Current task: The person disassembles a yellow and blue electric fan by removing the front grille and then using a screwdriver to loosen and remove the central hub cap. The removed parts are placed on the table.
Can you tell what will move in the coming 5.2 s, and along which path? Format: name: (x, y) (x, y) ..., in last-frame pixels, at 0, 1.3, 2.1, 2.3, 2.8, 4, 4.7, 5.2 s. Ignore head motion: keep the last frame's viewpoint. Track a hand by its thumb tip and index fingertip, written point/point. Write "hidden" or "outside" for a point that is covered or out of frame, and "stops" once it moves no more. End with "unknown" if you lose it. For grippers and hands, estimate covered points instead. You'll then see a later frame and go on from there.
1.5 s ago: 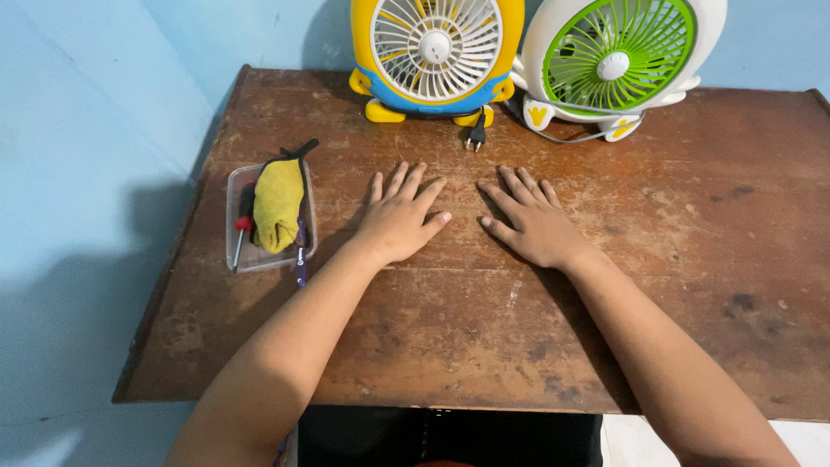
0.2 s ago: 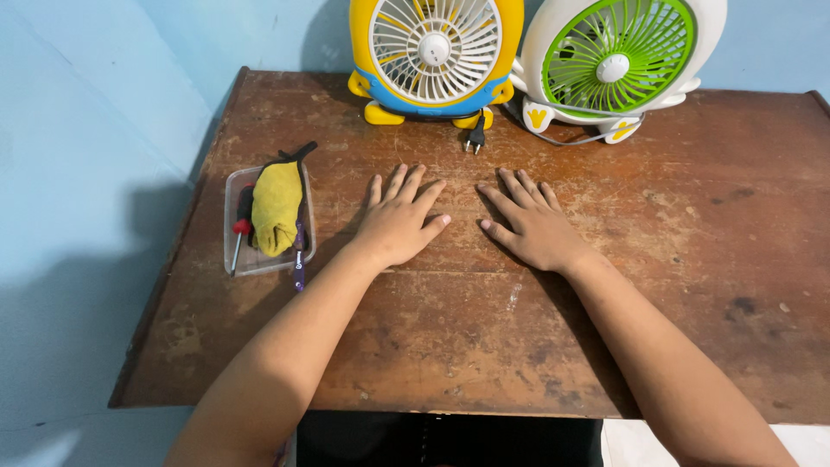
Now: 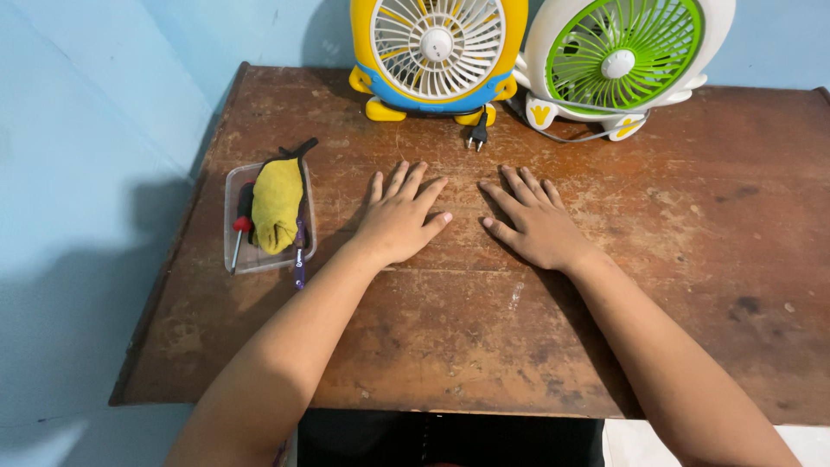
yellow and blue fan: (437, 45) (437, 45) (432, 35) (434, 32) (434, 49) (476, 109) (479, 100) (503, 112)
black power cord with plug: (479, 132) (479, 132) (479, 132) (479, 132) (481, 148) (495, 192) (508, 204) (508, 204)
left hand: (451, 215)/(444, 176) (413, 147)/(405, 135) (366, 76)/(314, 17) (366, 72)/(333, 43) (366, 79)/(337, 67) (388, 113)/(365, 88) (383, 108)/(368, 71) (265, 163)/(265, 149)
right hand: (486, 223)/(484, 182) (504, 175)/(509, 135) (518, 109)/(538, 54) (510, 101)/(539, 40) (507, 81)/(524, 65) (530, 119)/(548, 95) (581, 108)/(599, 84) (490, 164)/(479, 153)

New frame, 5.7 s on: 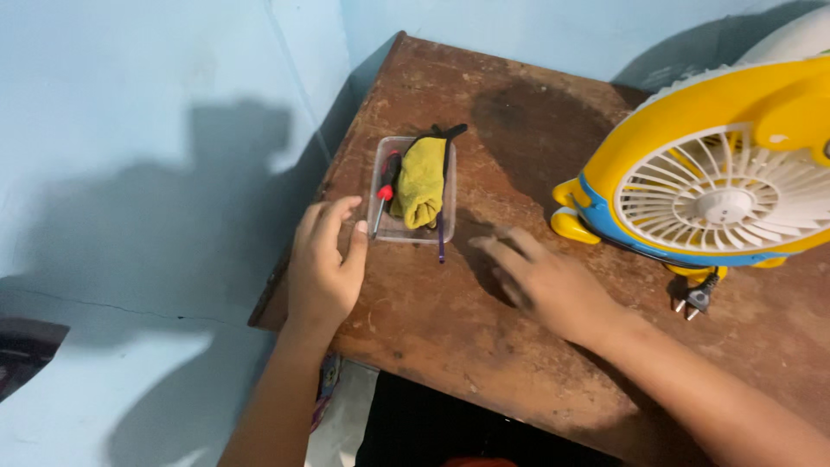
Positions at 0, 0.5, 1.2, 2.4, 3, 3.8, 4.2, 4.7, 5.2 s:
clear plastic container: (412, 195) (409, 205) (360, 258) (359, 248) (352, 249) (364, 238) (379, 244) (386, 255) (386, 255)
yellow cloth with black trim: (421, 180) (421, 180) (374, 252) (459, 272) (455, 262) (457, 267) (473, 262) (439, 249) (305, 243)
left hand: (363, 224)/(355, 198) (368, 240)/(363, 212) (309, 294)/(313, 264) (300, 284)/(295, 283) (286, 274)/(281, 269) (325, 268)/(320, 261) (332, 259)/(322, 235) (332, 261)/(330, 239) (307, 237)/(300, 200)
right hand: (507, 288)/(483, 244) (458, 284)/(437, 253) (403, 276)/(367, 241) (475, 297)/(478, 277) (470, 295)/(449, 256) (479, 279)/(474, 248) (489, 273)/(493, 239) (454, 262)/(463, 228) (418, 267)/(401, 235)

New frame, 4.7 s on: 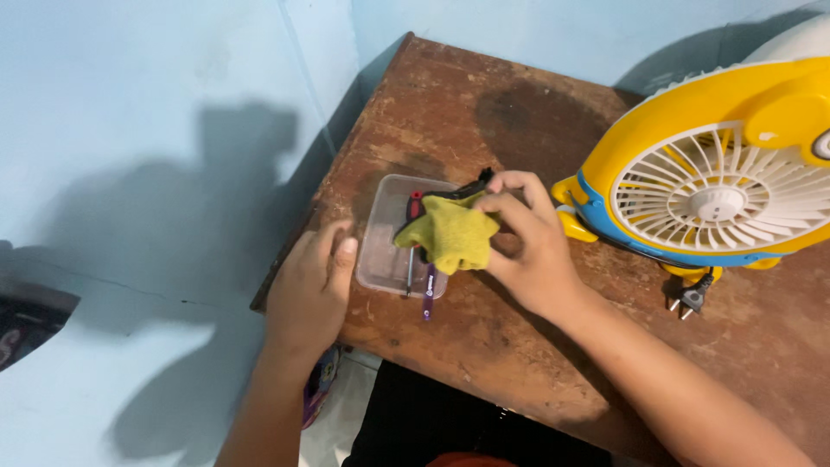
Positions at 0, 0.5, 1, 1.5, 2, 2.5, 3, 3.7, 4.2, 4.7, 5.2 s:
clear plastic container: (399, 239) (399, 239) (406, 239) (405, 231) (419, 237) (426, 251) stops
yellow cloth with black trim: (453, 231) (320, 223) (336, 250) (325, 246) (325, 246) (325, 246) (341, 244) (329, 252) stops
red and black screwdriver: (414, 218) (414, 218) (414, 218) (414, 218) (414, 218) (414, 218) (415, 250) (455, 232) (496, 206) (483, 155) (429, 183)
purple toothbrush: (429, 288) (429, 288) (429, 288) (425, 233) (429, 249) (374, 235) (395, 257) stops
left hand: (347, 242)/(344, 222) (323, 218)/(316, 182) (334, 243)/(308, 207) (449, 282)/(430, 270) (424, 279)/(424, 257) (371, 267)/(370, 247) (349, 260)/(333, 210) (421, 273)/(416, 223) (451, 247)/(442, 225) (432, 196)/(420, 186) (411, 228)/(386, 212)
right hand: (466, 247)/(477, 212) (430, 250)/(415, 218) (460, 272)/(445, 248) (460, 283)/(444, 252) (469, 279)/(451, 256) (483, 291)/(470, 268) (482, 264)/(426, 255) (473, 263)/(468, 237) (535, 284)/(521, 255) (535, 290)/(529, 283) (525, 285)/(520, 279)

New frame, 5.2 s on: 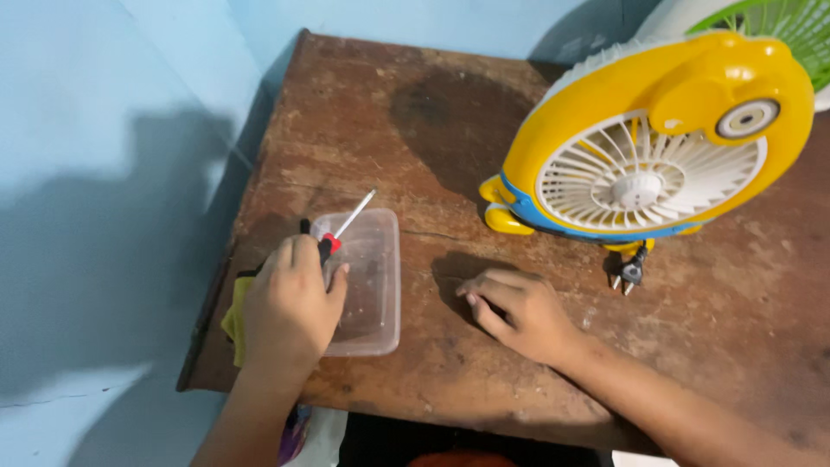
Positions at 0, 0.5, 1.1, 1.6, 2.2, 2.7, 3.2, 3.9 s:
yellow and blue fan: (648, 158) (648, 158) (648, 158) (648, 158) (648, 158) (648, 158) (648, 158) (631, 137)
clear plastic container: (357, 282) (357, 282) (357, 282) (356, 259) (360, 292) (348, 262) stops
red and black screwdriver: (332, 243) (321, 244) (435, 305) (413, 281) (443, 305) (436, 304) (421, 276) hidden
left hand: (346, 268)/(316, 258) (316, 267)/(301, 257) (433, 327)/(417, 321) (403, 299)/(382, 297) (424, 326)/(410, 310) (431, 316)/(414, 305) (427, 309)/(406, 293) (552, 145)/(510, 98)
right hand: (473, 300)/(467, 295) (469, 299)/(461, 291) (465, 310)/(451, 293) (575, 273)/(567, 263) (562, 302)/(556, 288) (482, 329)/(463, 289) (464, 324)/(460, 261) (746, 191)/(782, 156)

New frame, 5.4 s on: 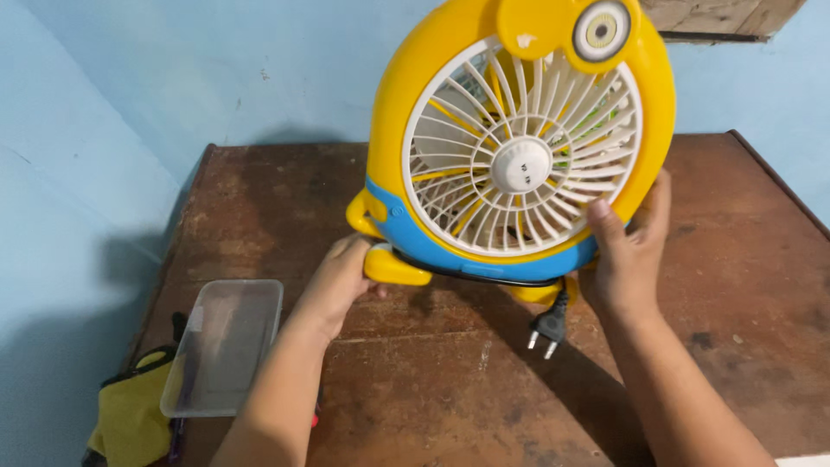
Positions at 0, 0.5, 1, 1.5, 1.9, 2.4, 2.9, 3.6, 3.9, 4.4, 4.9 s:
yellow and blue fan: (521, 149) (519, 162) (497, 176) (521, 168) (550, 165) (534, 167) (528, 166) (534, 152) (545, 147) stops
black power cord with plug: (550, 324) (529, 336) (516, 344) (518, 343) (429, 290) (409, 262) (432, 293) (410, 300) (305, 259) (432, 350) (364, 388)
left hand: (371, 237)/(393, 249) (495, 349)/(494, 314) (513, 348)/(524, 337) (526, 357)/(525, 353) (377, 265)/(380, 242) (401, 271)/(376, 231) (444, 304)/(436, 284) (476, 349)/(484, 329) (359, 246)/(354, 245) (421, 348)/(434, 350) (388, 270)/(389, 258)
right hand: (591, 204)/(619, 164) (581, 223)/(615, 188) (560, 235)/(597, 200) (575, 232)/(603, 197) (601, 229)/(620, 183) (584, 220)/(610, 190) (583, 218)/(610, 191) (592, 215)/(618, 193) (597, 212)/(618, 188) stops

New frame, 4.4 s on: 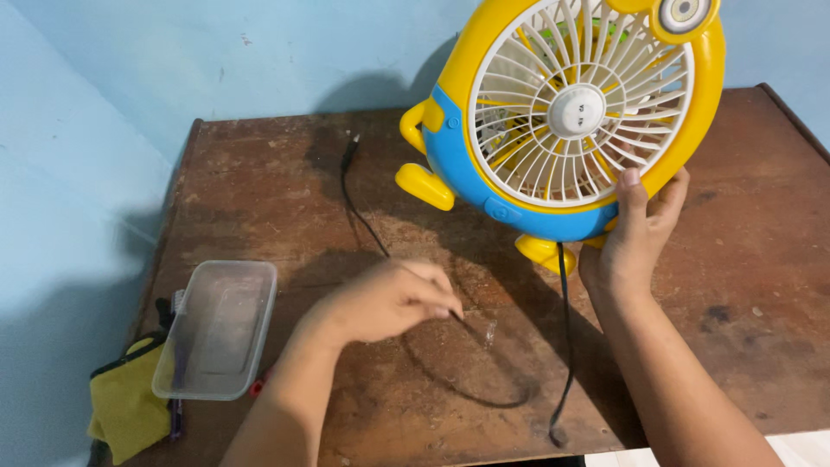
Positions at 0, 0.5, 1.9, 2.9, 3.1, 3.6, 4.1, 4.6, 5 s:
yellow and blue fan: (575, 109) (579, 111) (605, 107) (530, 155) (523, 167) (488, 192) (469, 243) (474, 257) (464, 248)
black power cord with plug: (456, 318) (387, 354) (361, 257) (296, 243) (260, 216) (251, 178) stops
left hand: (445, 316)/(458, 318) (411, 238)/(413, 225) (362, 213)/(363, 215) (341, 274)/(336, 273) (338, 241)/(329, 229) (394, 167)/(393, 131) (375, 209)/(387, 204) (393, 225)/(369, 202) (460, 197)/(440, 154)
right hand: (629, 171)/(655, 148) (633, 174)/(659, 150) (654, 169)/(668, 144) (591, 197)/(612, 175) (588, 205)/(606, 177) (581, 202)/(566, 185) (554, 228)/(545, 221) (555, 201)/(561, 179) (457, 256)/(451, 191)

